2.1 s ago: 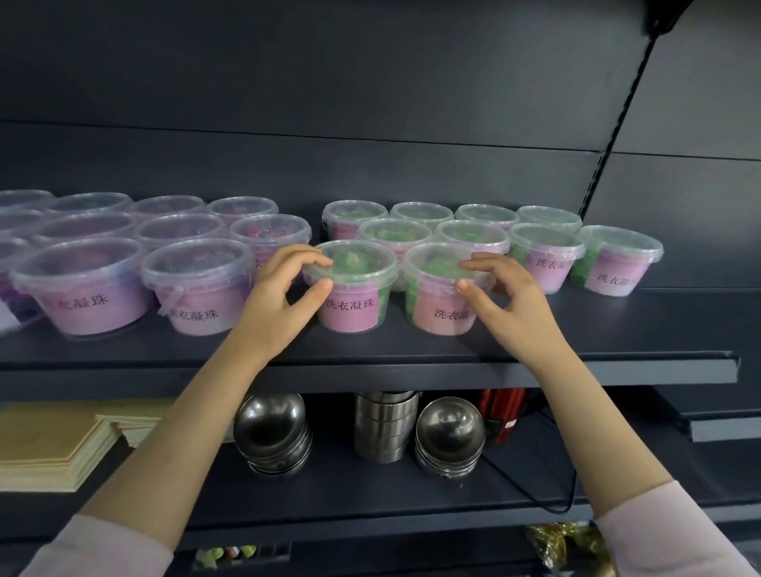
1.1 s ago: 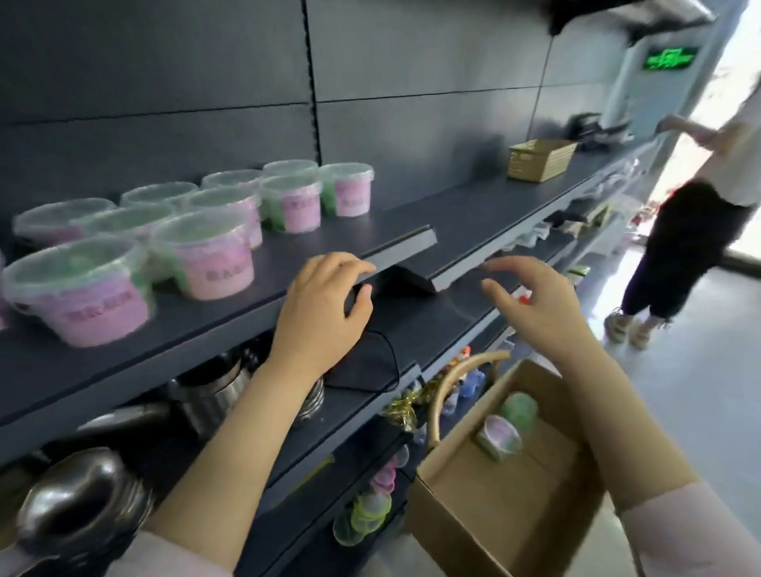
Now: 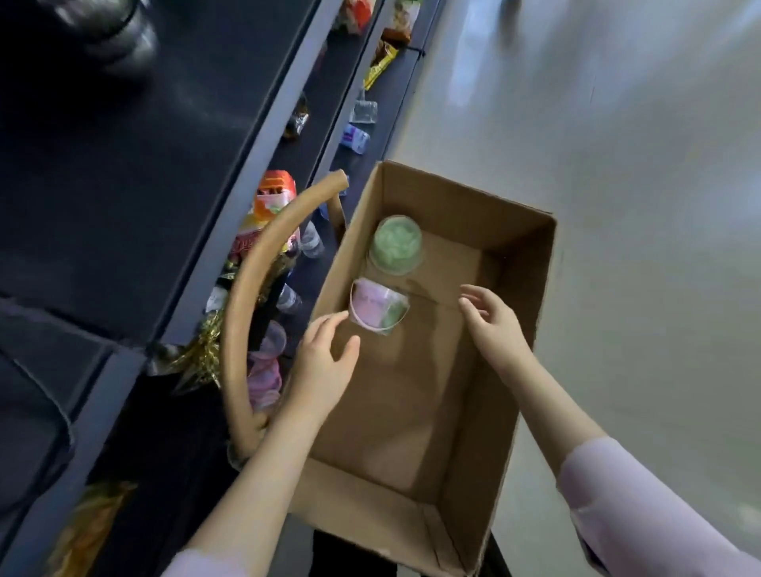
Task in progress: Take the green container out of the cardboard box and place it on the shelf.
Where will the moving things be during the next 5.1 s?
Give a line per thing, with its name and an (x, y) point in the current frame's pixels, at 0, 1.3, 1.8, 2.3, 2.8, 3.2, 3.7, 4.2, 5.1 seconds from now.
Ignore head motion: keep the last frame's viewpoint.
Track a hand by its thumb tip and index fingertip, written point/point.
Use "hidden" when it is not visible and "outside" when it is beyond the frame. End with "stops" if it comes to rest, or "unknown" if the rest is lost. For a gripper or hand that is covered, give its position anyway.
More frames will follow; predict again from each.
green laundry pod tub: (378, 306) (371, 337) (366, 341) outside hidden hidden hidden hidden hidden
green laundry pod tub: (396, 244) (397, 259) (441, 280) (324, 457) hidden hidden hidden hidden hidden
left hand: (353, 340)/(346, 318) (379, 336)/(344, 323) (369, 342)/(330, 332) unknown
right hand: (459, 299)/(458, 288) (375, 268)/(415, 234) (429, 299)/(480, 262) unknown

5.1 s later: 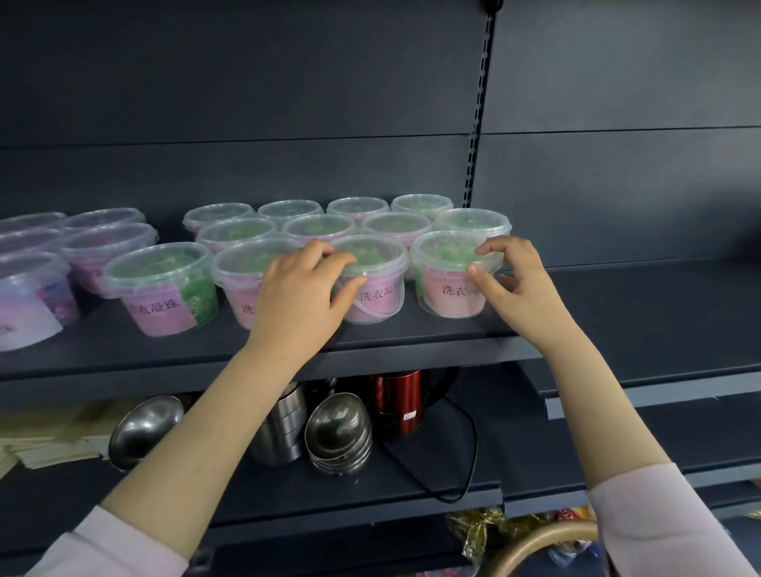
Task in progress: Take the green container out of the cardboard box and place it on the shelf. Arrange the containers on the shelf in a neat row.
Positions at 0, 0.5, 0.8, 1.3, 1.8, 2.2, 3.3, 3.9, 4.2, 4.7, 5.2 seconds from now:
left hand: (357, 280)/(346, 263) (354, 275)/(350, 256) (363, 275)/(360, 260) (357, 272)/(363, 256) (347, 281)/(353, 241) outside outside outside outside outside outside
right hand: (471, 269)/(475, 254) (472, 263)/(471, 246) (467, 266)/(463, 252) (458, 268)/(456, 256) (451, 251)/(443, 240) (218, 270)/(206, 244) outside outside outside outside outside

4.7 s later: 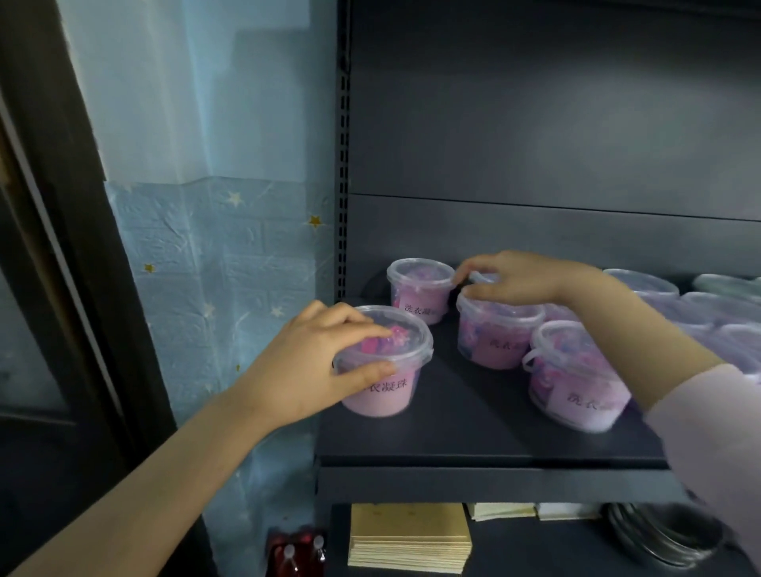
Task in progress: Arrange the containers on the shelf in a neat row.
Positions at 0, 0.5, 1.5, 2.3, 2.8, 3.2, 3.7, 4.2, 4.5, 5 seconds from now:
pink and purple laundry pod tub: (383, 362) (378, 372) (379, 385) (494, 399) (475, 398) (466, 395) stops
pink and purple laundry pod tub: (498, 327) (463, 337) (429, 326) (431, 308) stops
pink and purple laundry pod tub: (579, 376) (579, 376) (579, 376) (585, 377) (585, 379) (565, 392) (567, 394) (574, 393) stops
pink and purple laundry pod tub: (576, 308) (576, 308) (576, 308) (576, 308) (576, 308) (576, 308) (576, 308) (579, 321) (542, 320) (521, 318)
left hand: (391, 367)/(394, 329) (389, 384)/(391, 336) (381, 399)/(396, 342) (495, 409)/(474, 359) (490, 348)/(490, 314) (487, 352)/(488, 326) (488, 351)/(493, 328) (482, 317)/(473, 287) (481, 332)/(468, 299) (486, 332)/(470, 300)
right hand: (460, 290)/(449, 281) (483, 338)/(461, 321) (452, 322)/(434, 300) (593, 368)/(562, 345) (593, 374)/(563, 346) (584, 400)/(551, 368) (583, 398)/(550, 367) (597, 303)/(584, 313) (562, 310)/(552, 323) (534, 325)/(512, 318)

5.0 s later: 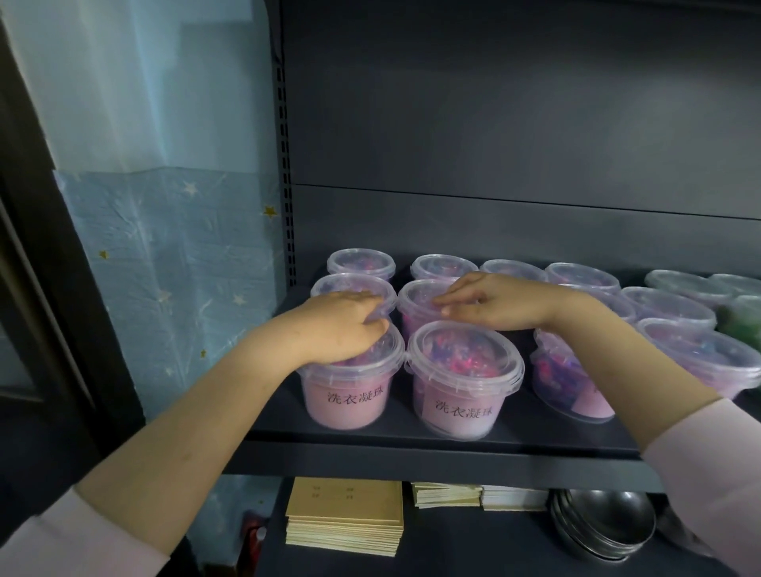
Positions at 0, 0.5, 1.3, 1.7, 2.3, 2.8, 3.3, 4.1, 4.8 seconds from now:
pink and purple laundry pod tub: (444, 271) (442, 273) (420, 271) stops
pink and purple laundry pod tub: (578, 375) (578, 375) (578, 375) (578, 375) (578, 375) (578, 375) (586, 371) (574, 367) (569, 389)
left hand: (388, 318)/(386, 288) (390, 310)/(390, 288) (391, 308)/(390, 287) (391, 308)/(390, 288) (375, 340)/(386, 332) (374, 342)/(386, 334) (465, 332)/(472, 315) (492, 343)/(489, 335) (496, 343)/(484, 331)
right hand: (441, 312)/(429, 307) (440, 266)/(437, 268) (425, 266)/(420, 269) (427, 283)/(419, 284) (463, 386)/(436, 351) (461, 389)/(439, 349) (579, 348)/(562, 332) (607, 373)/(580, 349) (599, 401)/(577, 373)

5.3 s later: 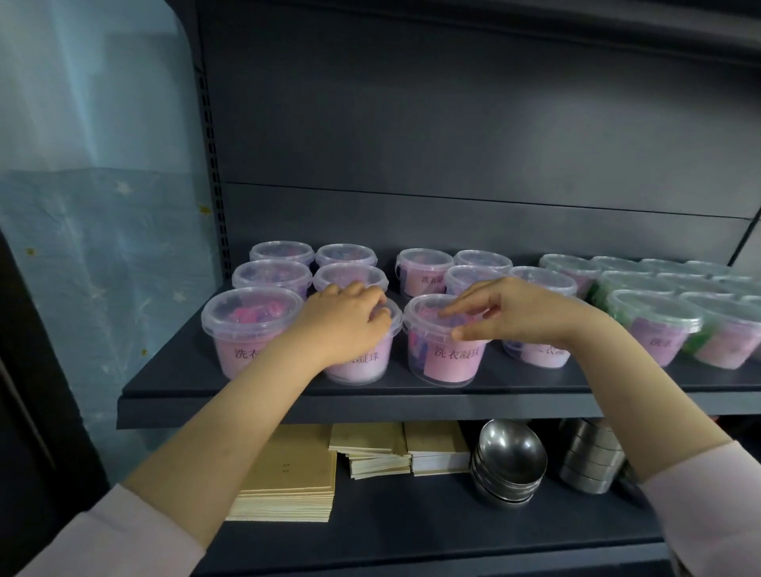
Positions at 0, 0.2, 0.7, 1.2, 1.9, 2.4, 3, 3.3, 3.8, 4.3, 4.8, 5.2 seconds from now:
pink and purple laundry pod tub: (477, 281) (479, 291) (447, 289) (424, 287) stops
pink and purple laundry pod tub: (424, 271) (424, 271) (424, 271) (424, 271) (402, 261) stops
left hand: (384, 305)/(383, 299) (380, 286)/(384, 294) (377, 283)/(380, 277) (378, 281)/(379, 278) (379, 283)/(375, 282) (379, 283)/(375, 281) (371, 261)/(371, 275) (385, 311)/(391, 303) (398, 304)/(403, 281) (477, 320)/(485, 318) (481, 319)/(487, 320) (481, 318)/(492, 317)
right hand: (451, 334)/(436, 317) (468, 274)/(456, 275) (448, 274)/(451, 289) (421, 259)/(421, 279) (394, 251)/(399, 261) (411, 243)/(408, 265) (425, 279)/(412, 275) (460, 332)/(440, 314) (486, 308)/(471, 291) (569, 321)/(551, 311) (560, 336)/(546, 321) (565, 335)/(547, 320)

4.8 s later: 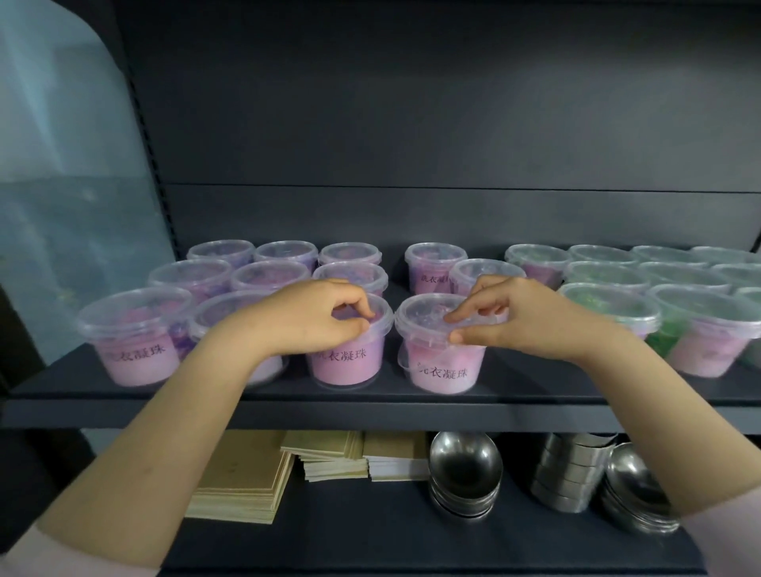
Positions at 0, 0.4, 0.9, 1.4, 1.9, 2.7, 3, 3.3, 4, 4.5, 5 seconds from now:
pink and purple laundry pod tub: (486, 277) (486, 277) (485, 285) (443, 285) (425, 284) stops
pink and purple laundry pod tub: (435, 268) (435, 268) (435, 268) (435, 268) (435, 268) (435, 268) (435, 268) (435, 268) (407, 254) stops
left hand: (365, 321)/(374, 322) (365, 320)/(375, 319) (364, 263)/(382, 262) (372, 285)/(374, 272) (373, 284)/(375, 274) (372, 282)/(376, 271) (372, 283)/(376, 273) (376, 266)/(375, 259) (377, 275)/(377, 269) (377, 275)/(378, 271) (385, 273)/(393, 265)
right hand: (449, 340)/(442, 323) (453, 339)/(443, 322) (481, 254)/(471, 260) (450, 274)/(450, 291) (430, 299)/(422, 285) (433, 323)/(408, 295) (433, 322)/(410, 294) (427, 247)/(417, 246) (400, 239)/(399, 258) (418, 263)/(410, 273) (430, 286)/(418, 288)

